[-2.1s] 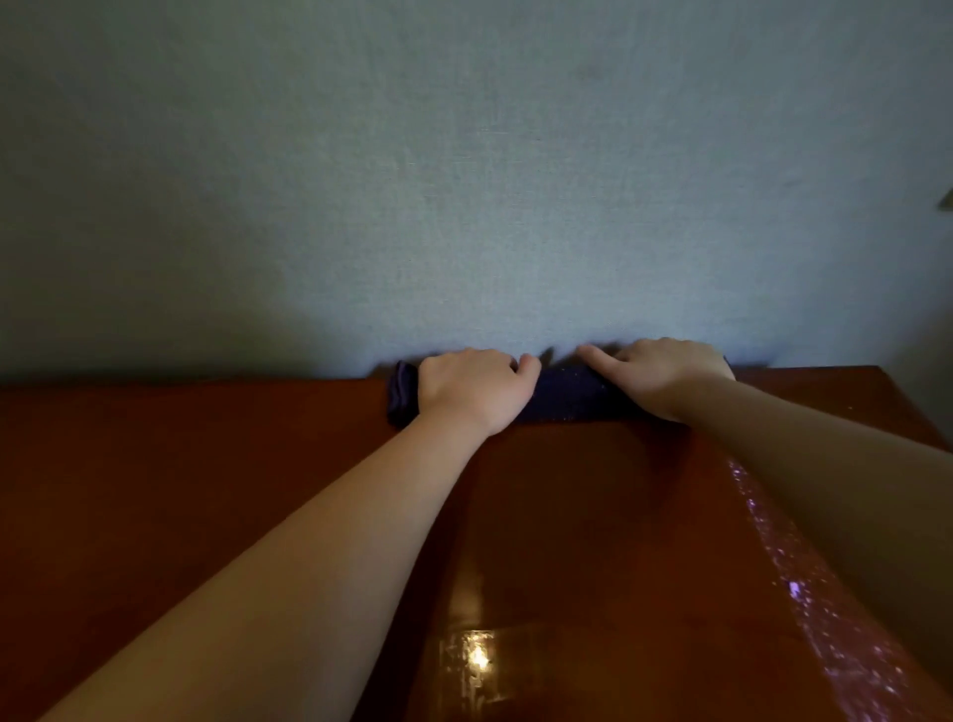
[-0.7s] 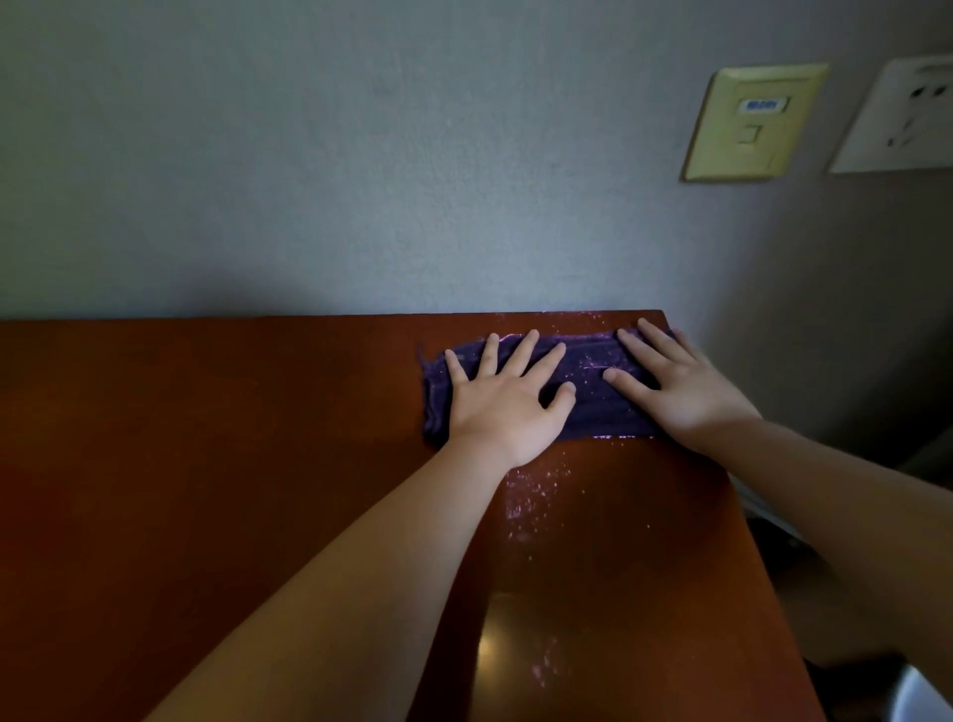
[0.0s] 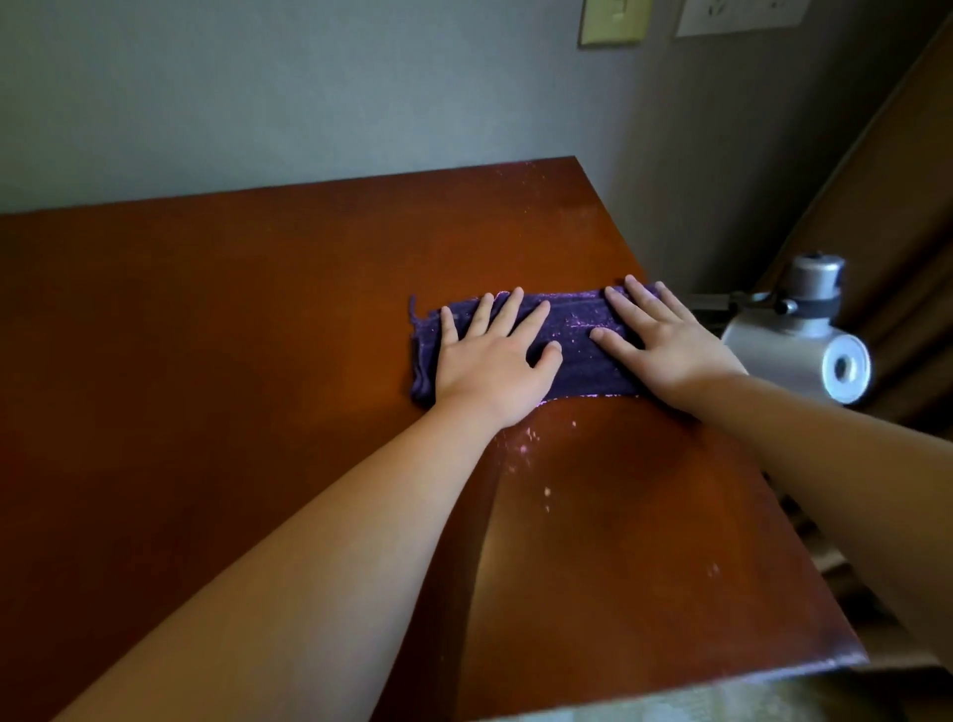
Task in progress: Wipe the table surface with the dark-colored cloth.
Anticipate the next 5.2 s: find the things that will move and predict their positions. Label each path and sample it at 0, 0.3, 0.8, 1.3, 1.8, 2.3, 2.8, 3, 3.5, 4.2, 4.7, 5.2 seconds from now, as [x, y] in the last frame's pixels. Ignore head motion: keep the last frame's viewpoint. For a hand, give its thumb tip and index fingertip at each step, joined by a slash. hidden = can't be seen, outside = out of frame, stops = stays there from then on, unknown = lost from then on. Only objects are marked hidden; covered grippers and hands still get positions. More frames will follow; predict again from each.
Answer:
dark purple cloth: [569, 344] [600, 445] [681, 672] outside [628, 358] [558, 342] [593, 424] [638, 538] outside outside [641, 560] [567, 346]
left hand: [557, 334]/[545, 290] [583, 439]/[565, 376] [666, 692]/[645, 590] outside [547, 348]/[580, 319] [560, 286]/[555, 288] [587, 400]/[583, 397] [642, 516]/[633, 504] outside outside/[885, 609] [579, 434]/[529, 401] [542, 242]/[506, 215]
right hand: [591, 329]/[606, 280] [628, 430]/[634, 365] [748, 672]/[689, 582] outside [719, 353]/[706, 316] [578, 310]/[594, 286] [608, 403]/[605, 398] [656, 515]/[656, 504] outside outside [597, 442]/[637, 385] [550, 265]/[589, 231]

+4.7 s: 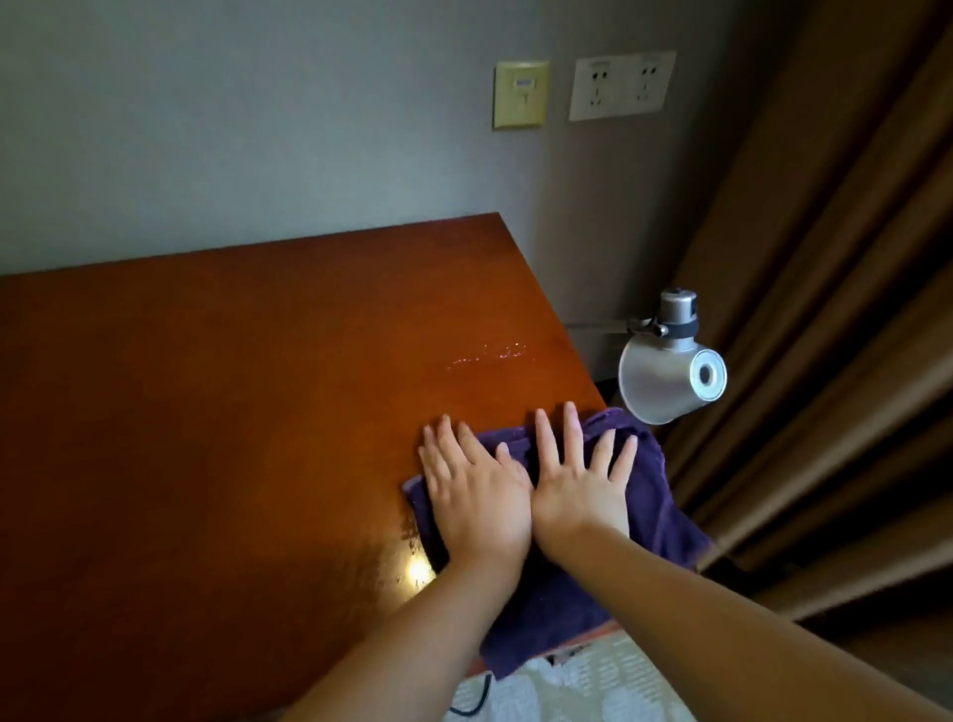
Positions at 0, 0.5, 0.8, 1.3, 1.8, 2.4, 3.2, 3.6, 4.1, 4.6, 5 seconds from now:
dark purple cloth: [554, 536] [497, 373] [471, 292] [450, 254] [447, 246] [467, 151] [452, 245] [432, 223] [459, 208] [423, 121] [360, 50]
left hand: [502, 443]/[465, 421] [470, 290]/[440, 267] [444, 228]/[423, 219] [425, 193]/[424, 220] [431, 200]/[422, 233] [466, 123]/[439, 130] [457, 254]/[403, 251] [427, 218]/[405, 221] [455, 200]/[453, 212] [398, 113]/[402, 97] [336, 38]/[342, 6]
right hand: [515, 448]/[546, 402] [478, 308]/[509, 278] [457, 236]/[485, 217] [457, 204]/[461, 221] [445, 200]/[454, 219] [458, 116]/[479, 118] [467, 253]/[488, 234] [440, 215]/[454, 215] [462, 194]/[470, 197] [418, 100]/[421, 87] [351, 32]/[350, 2]

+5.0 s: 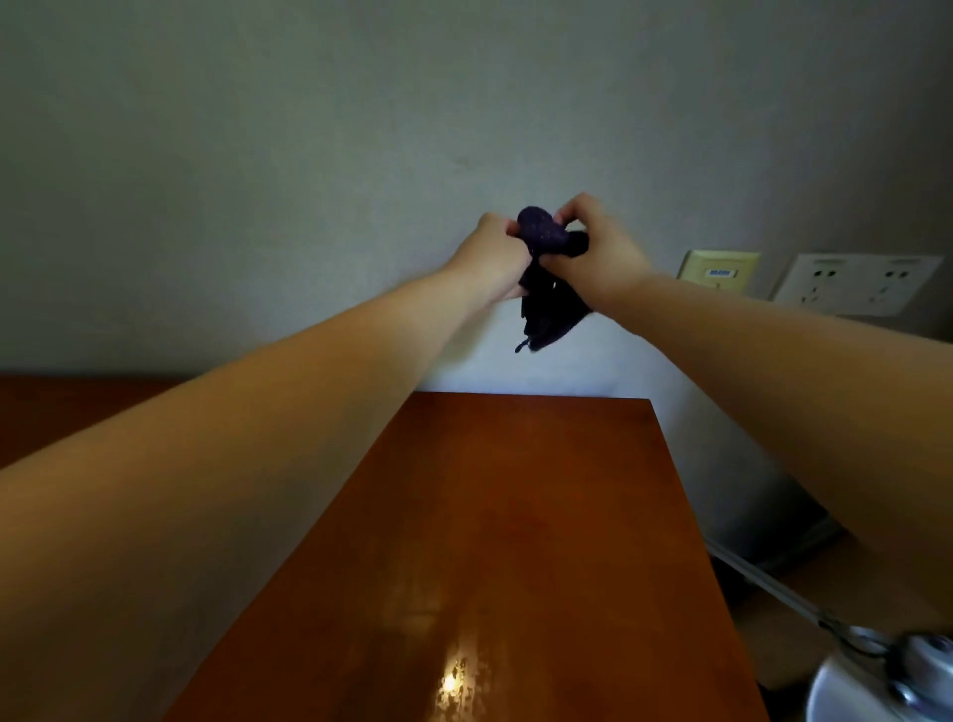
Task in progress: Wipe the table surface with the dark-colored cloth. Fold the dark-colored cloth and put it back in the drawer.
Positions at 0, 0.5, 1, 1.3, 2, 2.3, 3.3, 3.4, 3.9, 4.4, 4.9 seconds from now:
dark purple cloth: [548, 280] [584, 401] [353, 420] [306, 472] outside outside hidden hidden hidden hidden hidden
left hand: [523, 263]/[542, 244] [451, 346]/[476, 343] [318, 357]/[333, 358] [294, 359]/[323, 364] outside outside unknown
right hand: [541, 256]/[548, 228] [584, 396]/[576, 385] [297, 447]/[291, 425] [277, 506]/[245, 485] outside outside unknown

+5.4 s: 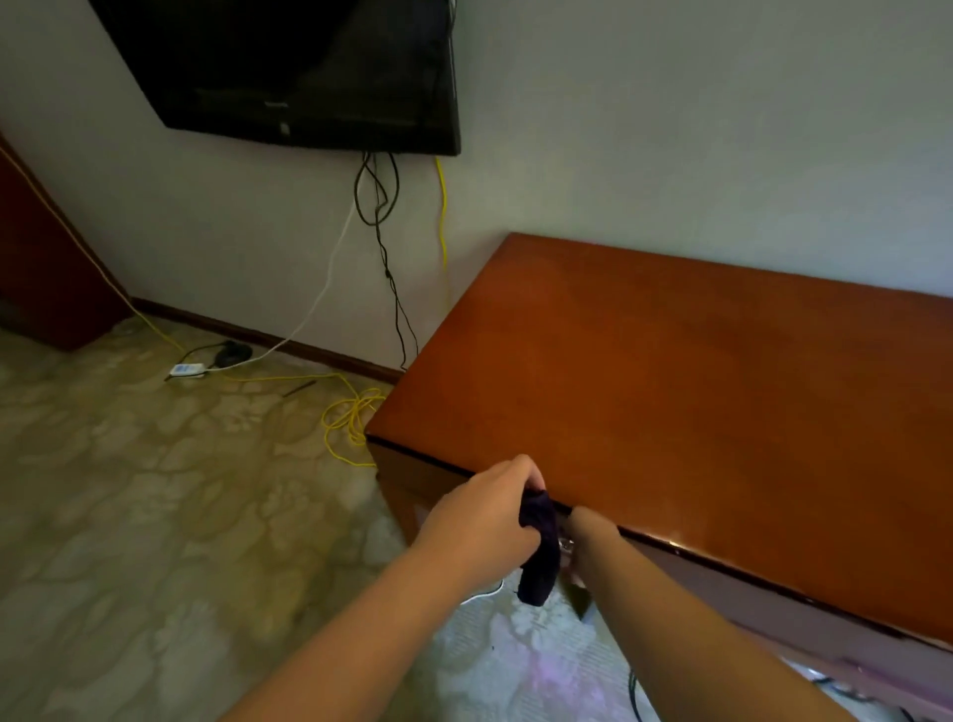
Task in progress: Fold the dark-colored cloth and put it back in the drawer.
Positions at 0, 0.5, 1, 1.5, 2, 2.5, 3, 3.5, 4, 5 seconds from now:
dark purple cloth: [539, 543] [527, 561] [540, 561] [541, 563] [502, 496] [494, 457] [539, 451] [484, 473] [459, 509] [477, 559]
wooden drawer with ring pull: [569, 542] [570, 542] [576, 601] [589, 677] [558, 632] stops
left hand: [530, 515]/[545, 495] [520, 536]/[535, 518] [547, 510]/[561, 499] [540, 501]/[561, 495] [501, 445]/[555, 421] [440, 481]/[453, 427] [439, 397]/[453, 409] [386, 419]/[395, 431] [364, 490]/[386, 487] [449, 513]/[470, 498]
right hand: [561, 523]/[556, 520] [557, 534]/[548, 555] [543, 658]/[544, 678] [529, 670]/outside [536, 515]/[519, 431] [549, 439]/[568, 441] [557, 370]/[584, 359] [576, 429]/[582, 425] [531, 531]/[531, 530] [569, 561]/[582, 547]

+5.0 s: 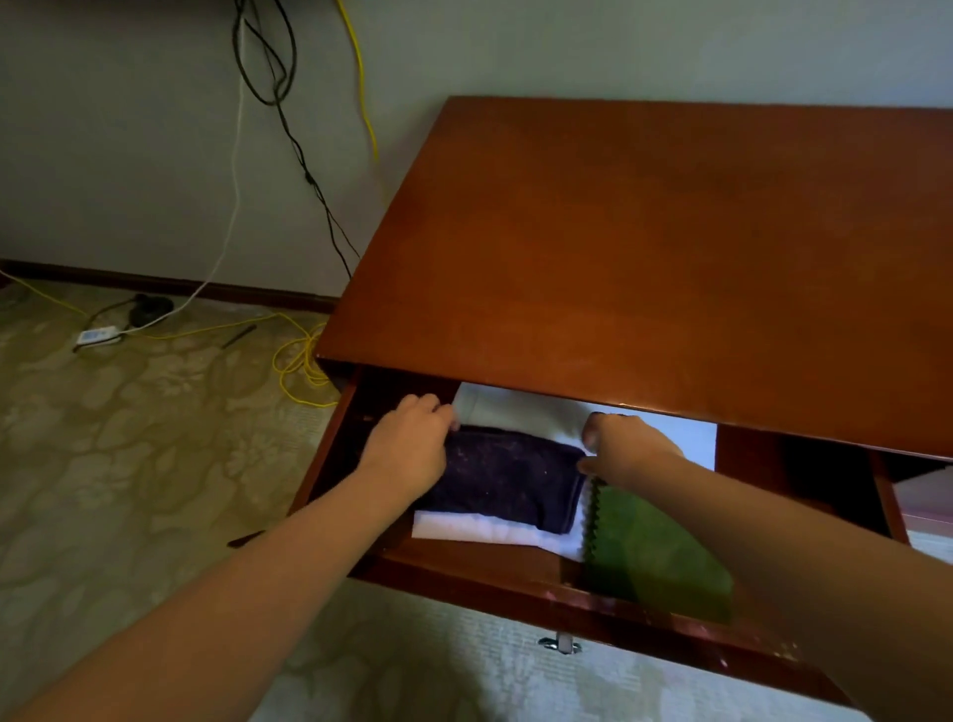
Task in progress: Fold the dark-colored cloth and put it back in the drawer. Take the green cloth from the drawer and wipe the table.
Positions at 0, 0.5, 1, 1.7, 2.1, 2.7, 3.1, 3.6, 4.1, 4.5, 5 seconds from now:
dark purple cloth: [476, 476] [441, 468] stops
green cloth: [655, 548] [666, 544] [689, 483] [380, 260] [360, 303] [355, 295] [377, 268] [422, 140] [457, 81] [476, 82] [510, 102]
left hand: [436, 433]/[456, 413] [634, 493]/[620, 460] [599, 437]/[596, 427] [375, 233]/[373, 240] [356, 289]/[356, 274] [355, 342]/[374, 294] [386, 302]/[381, 266] [431, 184]/[429, 159] [462, 122]/[460, 103] [484, 109]/[479, 93] [500, 143]/[500, 124]
right hand: [579, 459]/[589, 442] [700, 525]/[698, 491] [711, 448]/[705, 433] [457, 238]/[446, 230] [423, 293]/[422, 280] [387, 345]/[380, 303] [392, 312]/[394, 272] [431, 188]/[435, 163] [461, 127]/[466, 109] [483, 114]/[486, 100] [507, 144]/[508, 125]

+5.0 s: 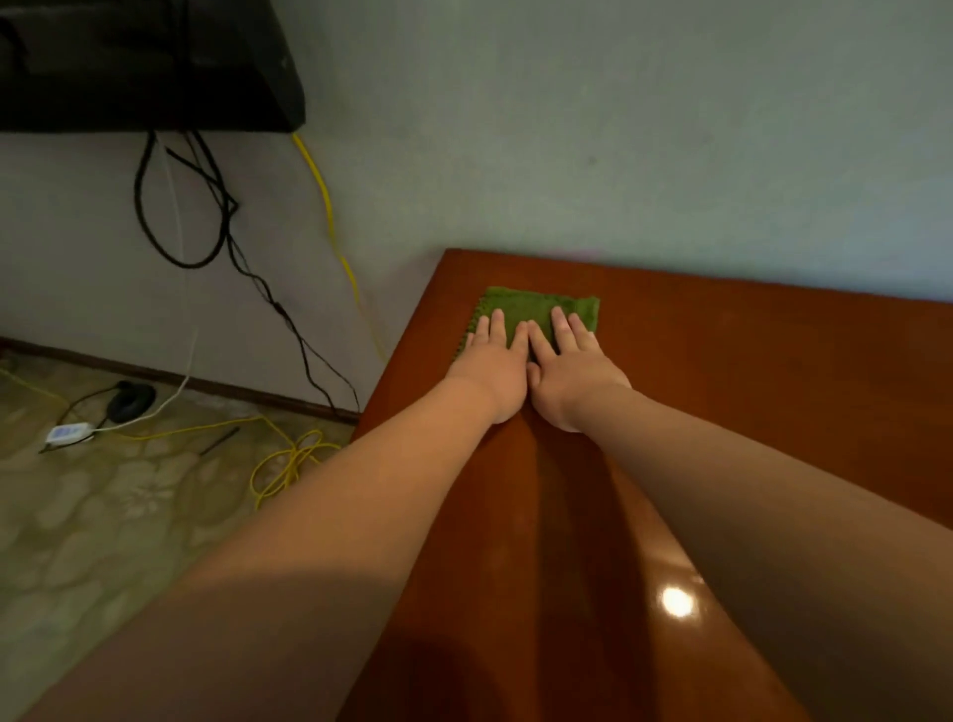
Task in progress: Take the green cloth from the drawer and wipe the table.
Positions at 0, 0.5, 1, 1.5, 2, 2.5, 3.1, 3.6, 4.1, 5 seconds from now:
green cloth: [532, 330] [485, 589] outside outside [640, 446] [670, 290] [747, 401] [805, 683] outside outside
left hand: [516, 356]/[518, 313] [457, 638]/[473, 548] outside outside [646, 484]/[630, 418] [677, 282]/[660, 253] [758, 427]/[732, 372] outside/[779, 627] outside outside/[930, 595]
right hand: [527, 356]/[531, 314] [471, 635]/[493, 549] outside outside [638, 491]/[630, 425] [676, 288]/[672, 260] [759, 426]/[747, 372] outside/[801, 630] outside outside

